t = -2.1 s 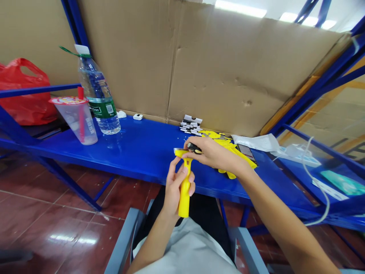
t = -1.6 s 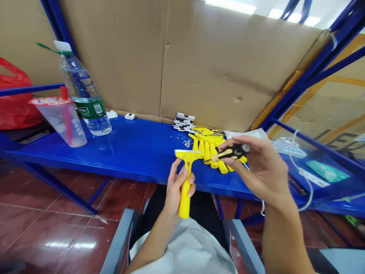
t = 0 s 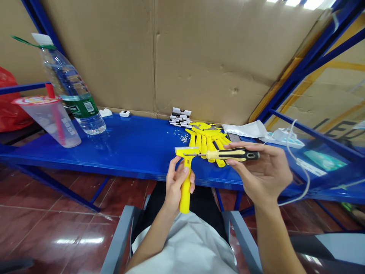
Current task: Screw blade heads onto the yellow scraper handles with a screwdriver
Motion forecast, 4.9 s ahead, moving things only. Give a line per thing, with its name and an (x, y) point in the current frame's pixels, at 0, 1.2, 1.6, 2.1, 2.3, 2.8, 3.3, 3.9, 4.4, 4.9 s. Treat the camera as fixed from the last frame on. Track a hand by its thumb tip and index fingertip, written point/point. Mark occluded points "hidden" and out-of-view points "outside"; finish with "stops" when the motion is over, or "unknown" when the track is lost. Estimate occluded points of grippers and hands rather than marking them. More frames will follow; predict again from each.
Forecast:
black and yellow screwdriver: (222, 155) (223, 155) (225, 158) (203, 144) (188, 139) (180, 137) (185, 135) (184, 139) (182, 143) (182, 138)
yellow scraper with blade: (186, 178) (186, 178) (186, 178) (182, 178) (177, 176) (176, 176) (176, 172) stops
left hand: (190, 167)/(183, 157) (190, 167)/(183, 157) (190, 168)/(183, 158) (183, 165)/(176, 154) (178, 163)/(171, 153) (178, 163)/(172, 153) (177, 160)/(172, 150) stops
right hand: (227, 161)/(248, 149) (225, 161)/(249, 150) (222, 164)/(237, 150) (195, 155)/(199, 132) (176, 148)/(175, 126) (169, 149)/(168, 129) (176, 146)/(176, 122) (175, 154)/(174, 127) (173, 154)/(171, 127) (178, 150)/(175, 106)

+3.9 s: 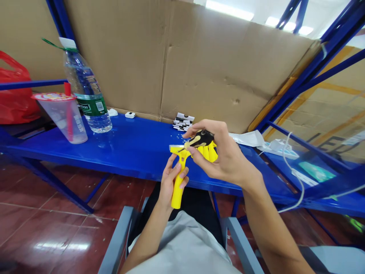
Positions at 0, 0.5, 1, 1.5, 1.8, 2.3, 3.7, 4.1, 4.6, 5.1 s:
black and yellow screwdriver: (197, 141) (196, 144) (196, 140) (198, 148) (201, 146) (206, 142) (206, 145) (207, 147) (208, 147) (214, 150)
yellow scraper with blade: (180, 175) (180, 175) (179, 175) (179, 174) (179, 175) (179, 175) (181, 175) (184, 177) (186, 178) (190, 182)
left hand: (181, 164)/(176, 152) (182, 163)/(177, 151) (181, 163)/(176, 151) (180, 163)/(176, 152) (180, 163)/(176, 152) (181, 163)/(176, 153) (184, 164)/(176, 155) (188, 166)/(181, 158) (190, 167)/(183, 159) (193, 173)/(188, 165)
right hand: (187, 154)/(189, 130) (186, 154)/(187, 130) (190, 150)/(193, 113) (193, 154)/(190, 138) (197, 151)/(198, 136) (201, 150)/(207, 129) (199, 152)/(206, 137) (197, 154)/(204, 136) (191, 157)/(203, 134) (197, 162)/(215, 134)

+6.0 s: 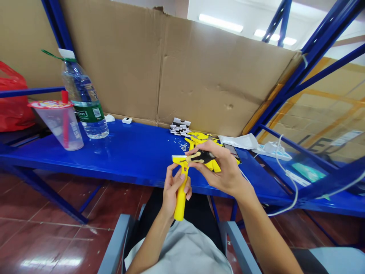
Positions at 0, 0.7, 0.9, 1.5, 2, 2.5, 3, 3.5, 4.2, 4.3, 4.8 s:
black and yellow screwdriver: (198, 157) (243, 148) (262, 151) (240, 163) (255, 160) (243, 160) (237, 164) (241, 155) (261, 160) (263, 159) (257, 159)
yellow scraper with blade: (182, 186) (182, 185) (183, 186) (200, 190) (197, 161) (195, 168) (210, 185) (212, 158) (245, 149) (248, 150) (242, 152)
left hand: (185, 174)/(179, 166) (187, 175)/(180, 166) (185, 176)/(178, 164) (203, 179)/(194, 168) (199, 166)/(196, 160) (194, 169)/(197, 166) (204, 177)/(219, 192) (226, 154)/(216, 150) (205, 122)/(204, 121) (189, 117)/(186, 114) (175, 119)/(171, 118)
right hand: (192, 164)/(195, 147) (225, 151)/(259, 130) (250, 147)/(263, 140) (222, 165)/(217, 161) (240, 152)/(231, 148) (227, 157)/(223, 145) (218, 167)/(220, 153) (231, 148)/(234, 140) (261, 142)/(253, 148) (263, 142)/(256, 149) (254, 143)/(247, 150)

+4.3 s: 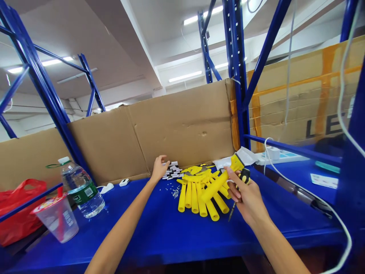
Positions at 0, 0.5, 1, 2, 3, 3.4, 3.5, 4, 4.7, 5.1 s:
black and yellow screwdriver: (240, 189) (233, 190) (211, 197) (181, 164) (178, 170) stops
yellow scraper with blade: (220, 182) (216, 187) (197, 194) (170, 160) (168, 162) (166, 162) (166, 163) stops
black and white card sleeve: hidden (168, 166) (154, 170) (153, 174) (160, 171) (158, 170) (159, 171) stops
left hand: (171, 161)/(168, 159) (163, 166)/(160, 167) (150, 171)/(149, 165) (155, 176)/(156, 172) (159, 169)/(156, 166) (157, 167)/(160, 169) (158, 168)/(160, 172) (160, 169)/(164, 168) (161, 172)/(158, 170) (161, 173)/(157, 168)
right hand: (224, 171)/(232, 176) (217, 174)/(224, 180) (196, 178)/(205, 181) (171, 152)/(177, 154) (169, 153)/(175, 156) (168, 155)/(172, 157) (169, 155)/(174, 157) (169, 155)/(174, 158) (173, 154)/(176, 157) (172, 154)/(177, 158)

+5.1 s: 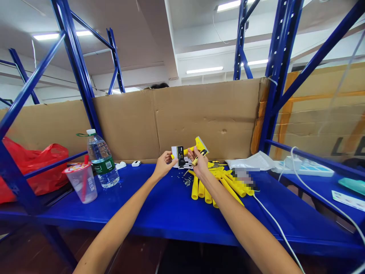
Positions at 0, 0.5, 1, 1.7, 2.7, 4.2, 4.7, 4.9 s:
black and yellow screwdriver: (197, 160) (193, 154) (193, 153) (197, 149) (189, 154) (205, 166) (205, 164) (205, 161)
yellow scraper with blade: (187, 152) (180, 159) (174, 153) (177, 162) (171, 171) (142, 176) (143, 174) (138, 176)
black and white card sleeve: (178, 157) (180, 160) (178, 147) (180, 145) (172, 152) (148, 163) (150, 168) (149, 168)
left hand: (179, 160)/(174, 154) (184, 165)/(180, 165) (178, 155)/(177, 153) (182, 158)/(179, 156) (175, 159)/(175, 161) (151, 164)/(149, 165) (146, 163)/(147, 160) (156, 161)/(157, 161)
right hand: (192, 144)/(195, 148) (181, 148)/(186, 154) (181, 151)/(188, 156) (187, 145)/(190, 148) (178, 152)/(183, 154) (200, 177)/(202, 165) (202, 170)/(201, 164) (201, 165)/(202, 163)

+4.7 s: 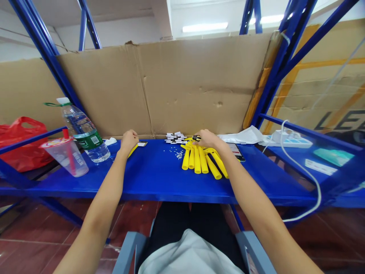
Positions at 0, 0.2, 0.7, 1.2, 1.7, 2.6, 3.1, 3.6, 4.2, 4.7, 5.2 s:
black and yellow screwdriver: (197, 139) (197, 135) (207, 120) (207, 125) (199, 132) (196, 137) (198, 134) (200, 136) (200, 123) (190, 132) (188, 136)
yellow scraper handle: (203, 158) (201, 155) (189, 135) (184, 135) (167, 144) (162, 146) (162, 148) (163, 149) stops
yellow blade head plate: hidden hidden hidden hidden hidden hidden hidden (192, 139) (188, 116) (179, 136) (179, 144)
left hand: (136, 138)/(138, 136) (147, 137)/(148, 136) (187, 157)/(185, 157) (175, 139)/(173, 132) (177, 138)/(179, 138) (170, 131)/(175, 138) (170, 132)/(176, 140) (171, 132)/(177, 141) (172, 133)/(178, 143) (177, 137)/(178, 144) (179, 143)/(174, 143)
right hand: (193, 144)/(193, 139) (193, 139)/(194, 137) (195, 117)/(196, 116) (192, 121)/(197, 125) (187, 123)/(187, 128) (194, 145)/(195, 140) (198, 141)/(198, 140) (201, 144)/(199, 140) (188, 116)/(193, 116) (178, 132)/(183, 133) (176, 139)/(182, 139)

